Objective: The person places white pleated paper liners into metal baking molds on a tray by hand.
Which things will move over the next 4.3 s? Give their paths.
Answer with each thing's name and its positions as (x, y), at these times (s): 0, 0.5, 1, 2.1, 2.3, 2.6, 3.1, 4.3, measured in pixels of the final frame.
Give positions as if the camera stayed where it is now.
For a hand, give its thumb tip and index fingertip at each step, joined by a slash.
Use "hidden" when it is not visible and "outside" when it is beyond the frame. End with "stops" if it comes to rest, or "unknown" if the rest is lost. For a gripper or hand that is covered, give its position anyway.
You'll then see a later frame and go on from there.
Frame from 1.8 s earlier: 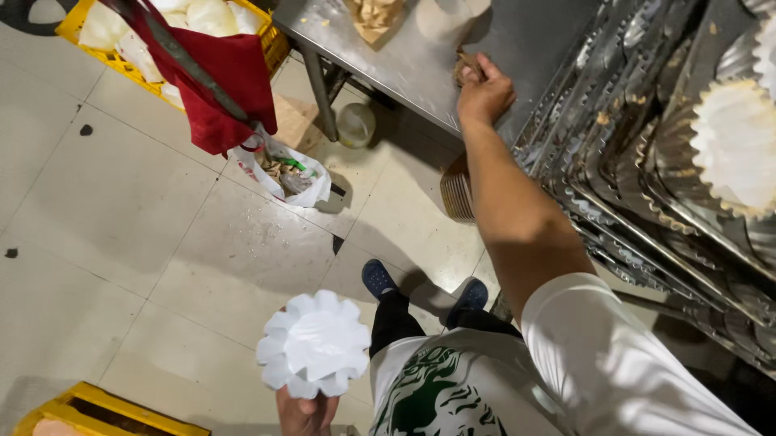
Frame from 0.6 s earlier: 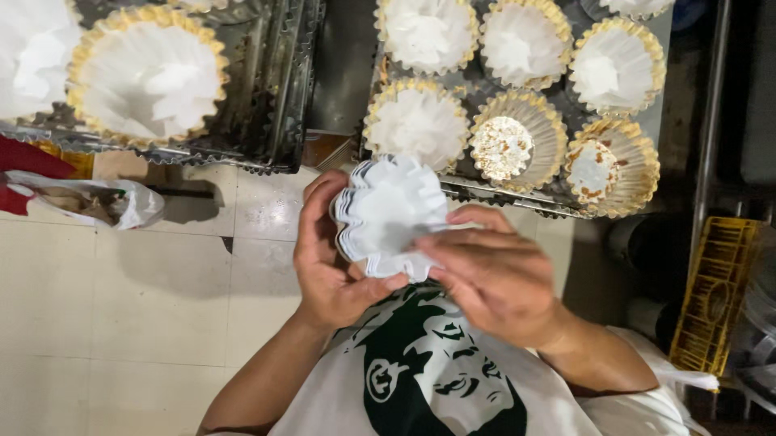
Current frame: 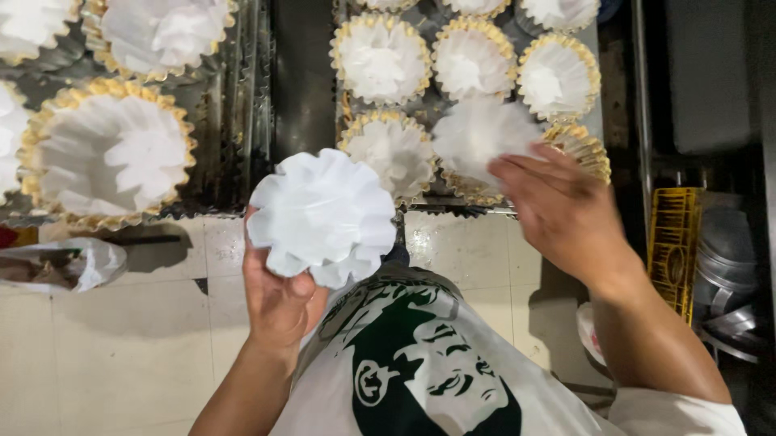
stack of white pleated paper liners: (323, 218) (360, 211) (328, 207) (379, 209) (386, 208) (343, 213) (254, 252) (203, 249)
metal tray of fluted baking molds: (473, 48) (473, 48) (473, 48) (473, 48) (473, 48) (473, 48) (473, 48) outside
white pleated paper liner: (483, 137) (474, 144) (496, 124) (462, 159) (462, 159) (462, 159) (462, 159) (420, 129)
white pleated paper liner: hidden hidden hidden hidden hidden (603, 111) (530, 129) (565, 160)
left hand: (304, 287)/(284, 191) (361, 279)/(309, 177) (339, 268)/(273, 189) (392, 281)/(332, 194) (394, 276)/(335, 184) (323, 277)/(308, 201) (244, 244)/(256, 214) (176, 242)/(182, 182)
right hand: (510, 182)/(494, 163) (496, 183)/(476, 156) (544, 138)/(556, 109) (417, 272)/(405, 228) (443, 265)/(438, 212) (644, 180)/(677, 130) (543, 166)/(509, 135) (599, 62)/(584, 35)

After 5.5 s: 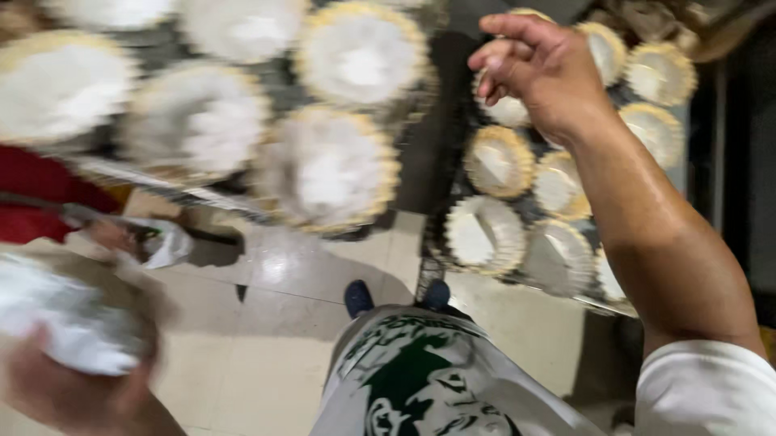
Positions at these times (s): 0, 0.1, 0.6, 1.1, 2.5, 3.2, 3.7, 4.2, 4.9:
stack of white pleated paper liners: (75, 312) (214, 326) (362, 166) (362, 148) (381, 124) (385, 134) (401, 128) (405, 129) (389, 128)
white pleated paper liner: hidden hidden hidden (396, 114) (465, 53) stops
white pleated paper liner: hidden hidden hidden hidden hidden hidden hidden (449, 148) (612, 62)
left hand: (139, 270)/(171, 218) (217, 309)/(246, 250) (377, 230)/(314, 154) (374, 194)/(336, 129) (401, 167)/(343, 113) (389, 175)/(356, 121) (414, 171)/(363, 113) (421, 169)/(367, 114) (399, 172)/(349, 121)
right hand: (492, 63)/(488, 37) (532, 57)/(522, 50) (424, 243)/(385, 191) (449, 114)/(437, 99) (427, 152)/(418, 125) (547, 83)/(543, 88) (479, 111)/(471, 97) (444, 152)/(442, 120) (607, 94)/(595, 93)

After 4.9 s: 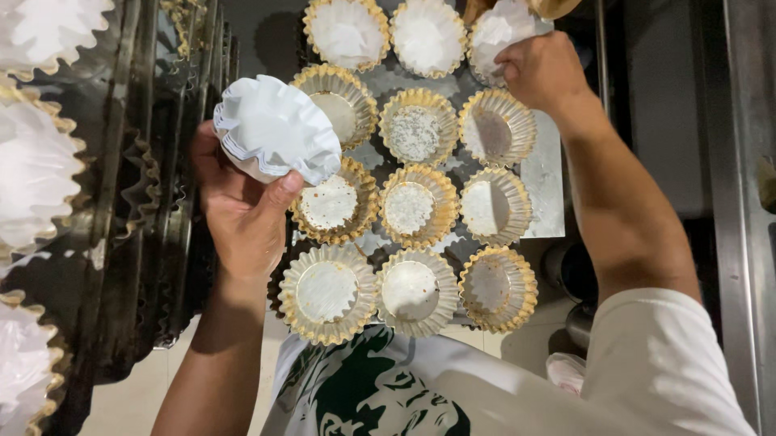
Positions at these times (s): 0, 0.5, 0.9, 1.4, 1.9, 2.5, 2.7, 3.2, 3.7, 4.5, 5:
stack of white pleated paper liners: (276, 130) (284, 136) (274, 142) (275, 145) (280, 156) (281, 156) (279, 157) (277, 149) (291, 150) (294, 157) (324, 175)
white pleated paper liner: (503, 36) (484, 64) stops
white pleated paper liner: hidden hidden hidden (319, 62) (352, 93) (349, 91) (353, 94) (328, 108) stops
white pleated paper liner: hidden hidden hidden hidden hidden hidden hidden hidden hidden (338, 129) (402, 151)
left hand: (297, 178)/(228, 126) (309, 183)/(225, 125) (311, 182)/(232, 135) (299, 188)/(224, 133) (303, 197)/(240, 142) (301, 198)/(244, 143) (302, 199)/(252, 146) (316, 194)/(229, 134) (328, 195)/(239, 131) (324, 204)/(247, 127) (334, 224)/(291, 134)
right hand: (515, 64)/(504, 64) (445, 60)/(439, 43) (321, 168)/(289, 124) (374, 82)/(368, 80) (366, 130)/(354, 126) (361, 122)/(346, 118) (364, 131)/(356, 125) (341, 187)/(307, 137) (345, 185)/(315, 148) (379, 152)/(370, 142) (421, 149)/(427, 138)

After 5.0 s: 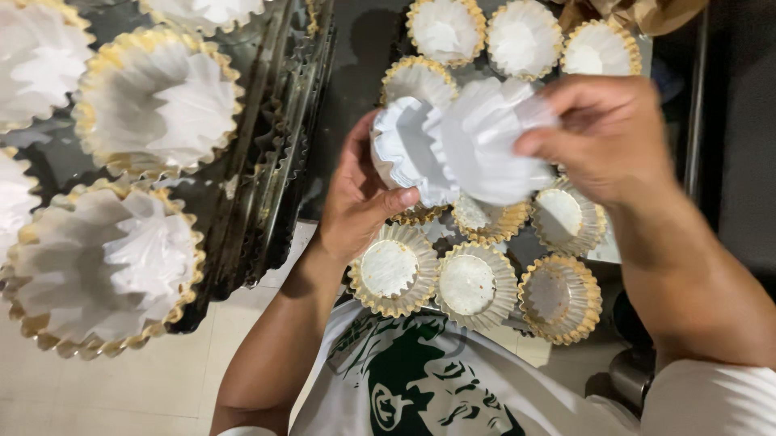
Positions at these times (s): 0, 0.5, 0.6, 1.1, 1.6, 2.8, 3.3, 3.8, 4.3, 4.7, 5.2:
stack of white pleated paper liners: (410, 151) (385, 158) (377, 162) (357, 168) (355, 173) (364, 173) (345, 190) (363, 190) (384, 196) (390, 201) (364, 201)
white pleated paper liner: (500, 131) (613, 52) (608, 64) (574, 123) (560, 131) stops
white pleated paper liner: (480, 150) (485, 122) (485, 122) (485, 122) (479, 88) (477, 121) stops
white pleated paper liner: hidden hidden hidden hidden hidden hidden hidden hidden (410, 190) (481, 153) (461, 185)
left hand: (414, 196)/(384, 111) (380, 200)/(365, 134) (369, 205)/(352, 137) (354, 220)/(325, 144) (356, 226)/(319, 137) (389, 223)/(322, 152) (362, 241)/(300, 170) (389, 239)/(326, 170) (405, 245)/(346, 166) (400, 249)/(351, 168) (382, 252)/(323, 174)
right hand: (512, 135)/(520, 126) (617, 83)/(620, 89) (584, 104)/(593, 115) (550, 156)/(549, 149) (494, 111)/(481, 114) (406, 208)/(393, 163) (439, 203)/(418, 198) (411, 237)/(385, 178) (447, 211)/(448, 188) (509, 201)/(504, 197) (477, 220)/(461, 210)

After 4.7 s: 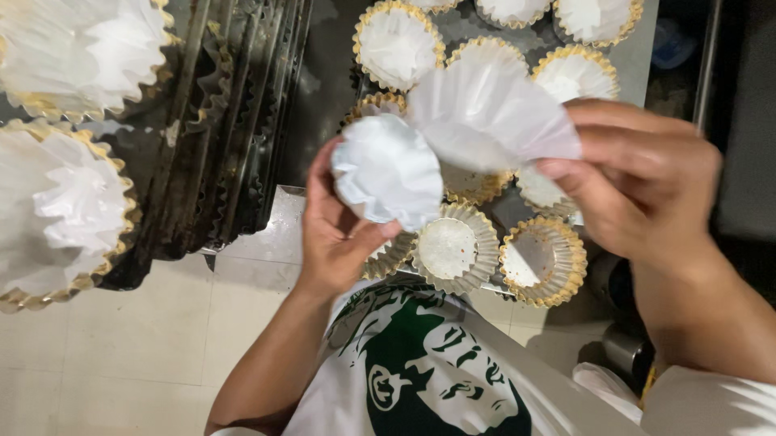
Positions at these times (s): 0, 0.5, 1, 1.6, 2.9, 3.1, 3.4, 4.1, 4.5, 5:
stack of white pleated paper liners: (387, 173) (358, 173) (398, 183) (325, 175) (389, 186) (390, 191) (401, 181) (428, 177) (423, 191) (374, 183)
white pleated paper liner: (491, 115) (465, 155) (479, 134) (512, 88) stops
white pleated paper liner: hidden hidden (466, 153) (525, 148) (586, 96) stops
white pleated paper liner: hidden hidden hidden hidden (476, 141) (466, 159) (404, 133) stops
white pleated paper liner: hidden hidden hidden hidden hidden hidden hidden (452, 172) (497, 178) (491, 165)
left hand: (399, 226)/(344, 136) (379, 229)/(312, 143) (416, 237)/(357, 148) (356, 232)/(273, 157) (391, 233)/(355, 150) (389, 241)/(355, 152) (409, 234)/(362, 146) (434, 233)/(389, 144) (424, 242)/(388, 146) (381, 239)/(334, 150)
right hand: (519, 173)/(514, 167) (481, 193)/(464, 183) (518, 171)/(510, 145) (532, 192)/(504, 160) (476, 177)/(470, 151) (469, 188)/(455, 168) (459, 199)/(463, 148) (476, 212)/(489, 167) (543, 192)/(554, 162) (485, 202)/(478, 181)

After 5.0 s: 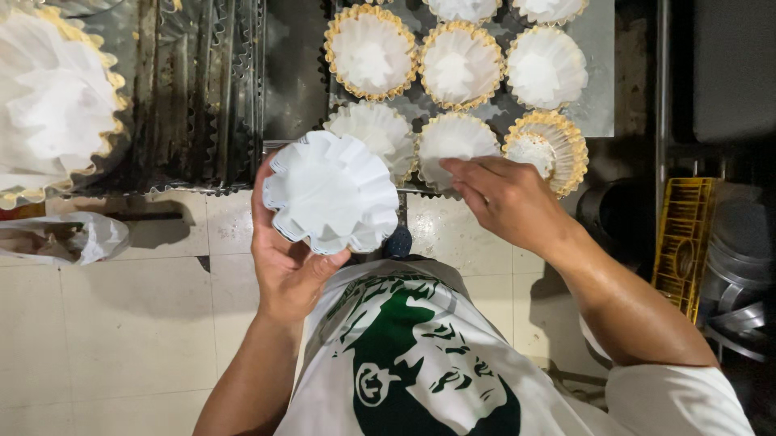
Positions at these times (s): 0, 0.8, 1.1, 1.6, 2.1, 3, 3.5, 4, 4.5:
stack of white pleated paper liners: (330, 193) (378, 198) (382, 199) (392, 217) (361, 229) (239, 260) (303, 264) (315, 265) outside
metal tray of fluted baking molds: (461, 30) (461, 30) (461, 30) (461, 30) (461, 30) (461, 30) (407, 27) (409, 24) outside
white pleated paper liner: (549, 8) (549, 8) (549, 8) (549, 8) (549, 8) (549, 8) outside outside hidden
white pleated paper liner: (462, 8) (462, 8) (462, 8) (462, 8) (462, 8) (462, 8) outside outside hidden
white pleated paper liner: (370, 53) (370, 53) (370, 53) (370, 53) (370, 53) (370, 53) (324, 50) (298, 49) hidden
white pleated paper liner: (461, 65) (461, 65) (461, 65) (461, 65) (461, 65) (461, 65) (417, 65) (406, 71) hidden
white pleated paper liner: (546, 67) (546, 67) (546, 67) (546, 67) (546, 67) (546, 67) (499, 70) (505, 79) outside
white pleated paper liner: (372, 136) (372, 136) (372, 136) (372, 136) (372, 136) (372, 136) (313, 150) (288, 151) hidden
white pleated paper liner: (457, 148) (447, 153) (447, 153) (447, 153) (447, 153) (447, 153) (390, 168) (397, 165) (276, 118)
white pleated paper liner: hidden hidden hidden (408, 201) (615, 102) (490, 167) (470, 172) (492, 170) (573, 128)
left hand: (346, 254)/(281, 162) (391, 251)/(332, 162) (393, 257)/(334, 163) (396, 289)/(353, 156) (354, 267)/(325, 178) (228, 249)/(228, 215) (296, 249)/(311, 214) (302, 252)/(309, 217) outside
right hand: (459, 186)/(447, 166) (424, 241)/(413, 194) (425, 231)/(423, 197) (422, 248)/(426, 208) (566, 185)/(555, 189) (572, 85)/(561, 87) (518, 88)/(506, 70) (533, 67)/(536, 43) outside

